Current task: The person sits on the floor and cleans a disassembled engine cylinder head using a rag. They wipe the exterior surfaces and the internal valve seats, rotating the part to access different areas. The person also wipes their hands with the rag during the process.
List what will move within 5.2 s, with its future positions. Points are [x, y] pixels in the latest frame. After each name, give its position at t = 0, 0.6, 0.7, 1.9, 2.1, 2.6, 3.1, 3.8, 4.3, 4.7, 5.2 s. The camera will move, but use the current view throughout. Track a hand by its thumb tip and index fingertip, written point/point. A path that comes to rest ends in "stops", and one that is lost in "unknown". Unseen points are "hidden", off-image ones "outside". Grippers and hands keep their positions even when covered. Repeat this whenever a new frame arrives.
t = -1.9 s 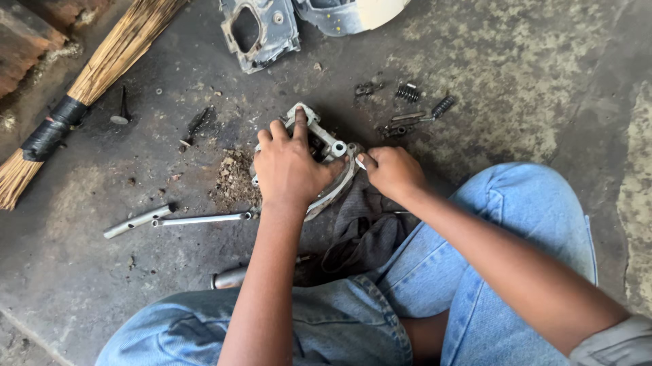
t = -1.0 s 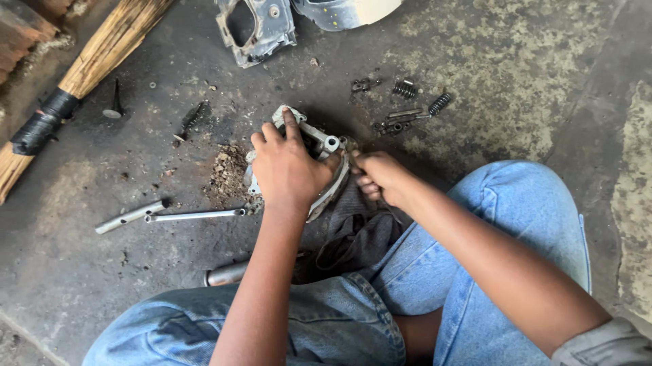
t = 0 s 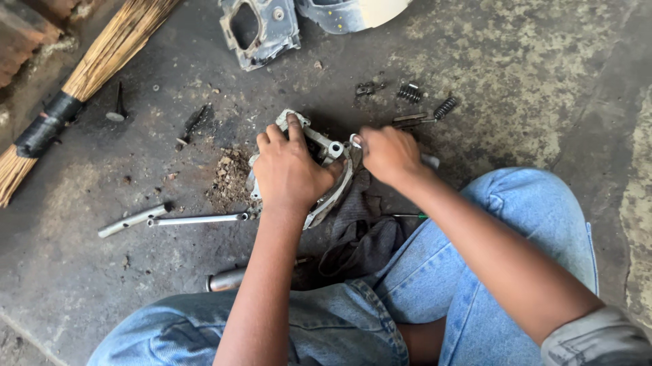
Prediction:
metal engine cylinder head: [303, 169] [303, 169] [300, 170] [300, 174] [301, 171] [303, 170] [304, 166] [283, 144] [307, 160] [296, 162] [299, 163]
flat metal scraper blade: [399, 151] [408, 132] [402, 127] [371, 171] [399, 117] [405, 147] [408, 161] stops
left hand: [338, 167]/[283, 116] [341, 168]/[283, 116] [340, 164]/[283, 115] [341, 170]/[282, 120] [338, 168]/[280, 116] [347, 175]/[286, 118] [324, 162]/[264, 123] [312, 172]/[317, 105] [290, 126]/[232, 88] [266, 132]/[254, 161] [253, 140]/[224, 157]
right hand: [373, 148]/[366, 148] [402, 107]/[396, 100] [416, 105]/[405, 102] [383, 167]/[387, 172] [395, 146]/[396, 149] [398, 148]/[416, 120] [389, 126]/[394, 118] [398, 111]/[398, 111] [383, 117]/[386, 115] [311, 132]/[317, 128] [339, 121]/[348, 116]

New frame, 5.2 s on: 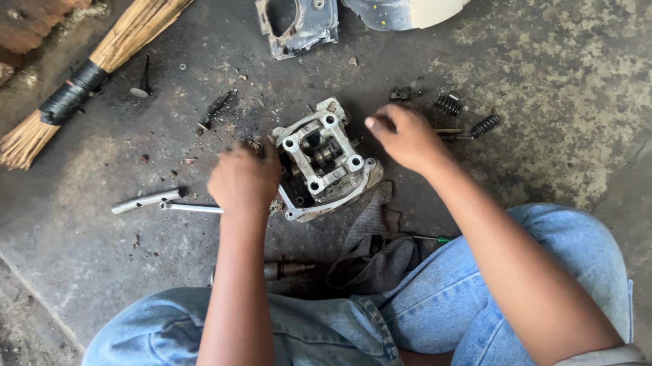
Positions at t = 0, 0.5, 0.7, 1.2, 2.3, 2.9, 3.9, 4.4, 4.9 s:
metal engine cylinder head: [321, 162] [318, 159] [321, 158] [331, 140] [308, 155] [245, 188] [88, 220] [112, 221] [113, 212]
dark grey rag: [373, 249] [373, 249] [373, 249] [373, 249] [373, 249] [358, 251] [335, 133] [339, 142] [272, 163]
left hand: [276, 134]/[244, 147] [283, 163]/[252, 153] [280, 164]/[257, 155] [294, 133]/[274, 123] [268, 148]/[259, 117] [223, 167]/[189, 155] [27, 240]/[5, 225] [66, 224]/[44, 211] [77, 213]/[47, 201]
right hand: [370, 122]/[380, 116] [372, 153]/[366, 123] [369, 159]/[359, 126] [370, 135]/[368, 120] [358, 154]/[352, 127] [356, 291]/[347, 250] [341, 130]/[355, 109] [348, 144]/[352, 126] [283, 164]/[287, 148]

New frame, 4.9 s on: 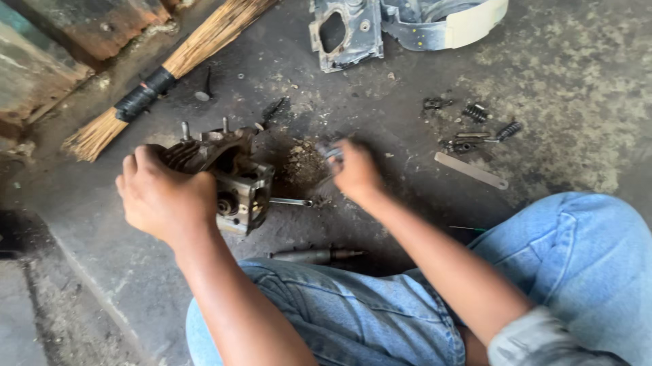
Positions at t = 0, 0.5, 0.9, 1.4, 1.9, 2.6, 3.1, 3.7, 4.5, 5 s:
metal engine cylinder head: [215, 180] [212, 182] [208, 179] [209, 180] [214, 178] [219, 177] [217, 180] [218, 174] [262, 151] [403, 172]
dark grey rag: [331, 156] [346, 162] [351, 180] [346, 180] [385, 146] [424, 159] [425, 166] [430, 169] [436, 174] [463, 152]
left hand: [181, 181]/[163, 167] [183, 178]/[155, 165] [176, 167]/[148, 164] [174, 173]/[144, 168] [176, 170]/[140, 166] [179, 181]/[146, 171] [191, 172]/[144, 168] [204, 152]/[146, 148] [219, 141]/[197, 95] [381, 161]/[386, 102]
right hand: [334, 160]/[338, 147] [348, 186]/[353, 166] [352, 204]/[356, 189] [351, 173]/[354, 155] [397, 161]/[389, 148] [425, 176]/[416, 160] [425, 184]/[435, 161] [384, 160]/[388, 140] [422, 184]/[422, 169] [457, 157]/[464, 132]

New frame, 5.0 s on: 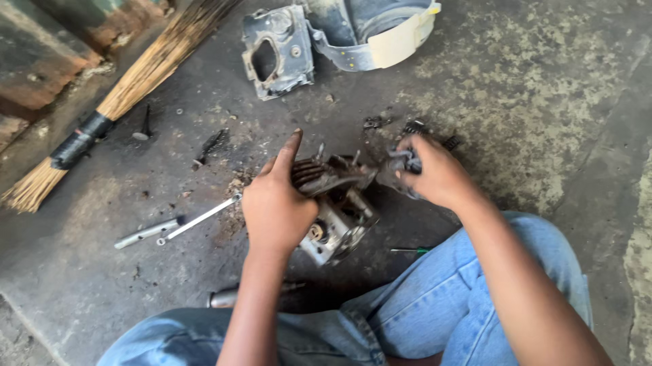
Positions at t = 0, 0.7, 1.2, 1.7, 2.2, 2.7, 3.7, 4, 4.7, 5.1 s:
metal engine cylinder head: [326, 203] [332, 202] [329, 203] [330, 202] [334, 205] [329, 189] [321, 192] [321, 189] [314, 184] [315, 186]
dark grey rag: [398, 171] [398, 154] [410, 152] [393, 154] [351, 169] [451, 137] [373, 195] [368, 193] [361, 207] [369, 201]
left hand: [303, 193]/[299, 134] [307, 193]/[308, 127] [302, 193]/[300, 121] [301, 191]/[295, 122] [317, 180]/[291, 125] [306, 177]/[268, 132] [292, 172]/[266, 135] [297, 171]/[264, 133] [281, 174]/[250, 155] [282, 173]/[249, 149]
right hand: [399, 174]/[403, 148] [409, 144]/[425, 141] [435, 114]/[448, 118] [401, 150]/[402, 133] [367, 167]/[364, 164] [477, 129]/[482, 98] [379, 196]/[371, 188] [376, 200]/[358, 179] [374, 212]/[359, 198] [373, 192]/[374, 179]

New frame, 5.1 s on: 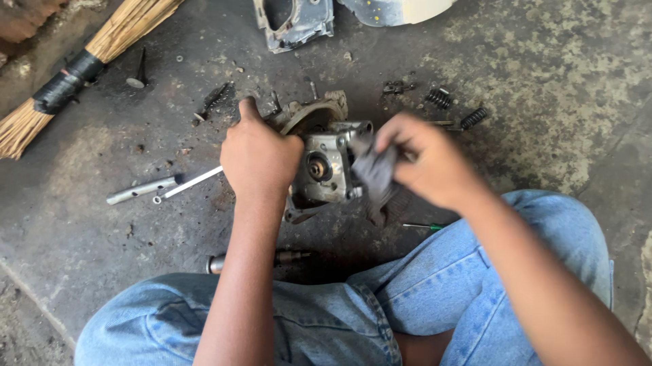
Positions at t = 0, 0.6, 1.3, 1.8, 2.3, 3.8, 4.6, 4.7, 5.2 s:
metal engine cylinder head: [317, 156] [318, 156] [336, 153] [354, 153] [356, 153] [363, 153] [379, 141] [375, 140] [383, 141]
dark grey rag: [376, 177] [377, 178] [387, 177] [392, 175] [391, 169] [404, 166] [412, 132] [414, 134] [413, 141]
left hand: [282, 139]/[246, 108] [295, 140]/[250, 109] [342, 133]/[306, 112] [359, 135]/[312, 83] [365, 143]/[318, 86] [373, 160]/[339, 112] [407, 170]/[377, 120] [415, 173]/[386, 119] [409, 169]/[385, 116]
right hand: [381, 167]/[383, 153] [372, 157]/[364, 140] [382, 133]/[396, 124] [387, 128]/[403, 125] [385, 138]/[409, 102] [412, 128]/[404, 111] [405, 136]/[419, 102] [410, 135]/[413, 112] [402, 135]/[419, 103]

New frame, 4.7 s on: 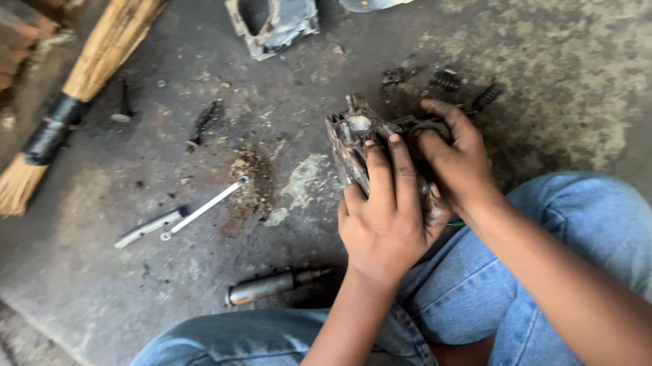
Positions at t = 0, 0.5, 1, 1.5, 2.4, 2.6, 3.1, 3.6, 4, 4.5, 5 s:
metal engine cylinder head: [385, 158] [395, 159] [360, 168] [350, 168] [350, 161] [353, 160] [355, 162] [344, 163] [345, 163] [349, 161] [353, 161]
dark grey rag: [428, 132] [429, 142] [409, 173] [406, 169] [397, 181] [397, 180] [389, 153] [397, 167] [403, 161] [409, 158] [450, 121]
left hand: [436, 189]/[394, 134] [429, 187]/[393, 132] [370, 172]/[336, 125] [357, 154]/[323, 114] [352, 145]/[322, 106] [355, 146]/[325, 106] [358, 153]/[327, 110] [351, 148]/[322, 109] stops
right hand: [424, 134]/[424, 107] [415, 139]/[429, 97] [396, 147]/[415, 89] [425, 119]/[411, 99] [389, 164]/[427, 147] [381, 161]/[417, 148] [360, 146]/[397, 98] [412, 107]/[405, 84] [436, 107]/[429, 97] [434, 105]/[437, 91] [488, 72]/[489, 60]

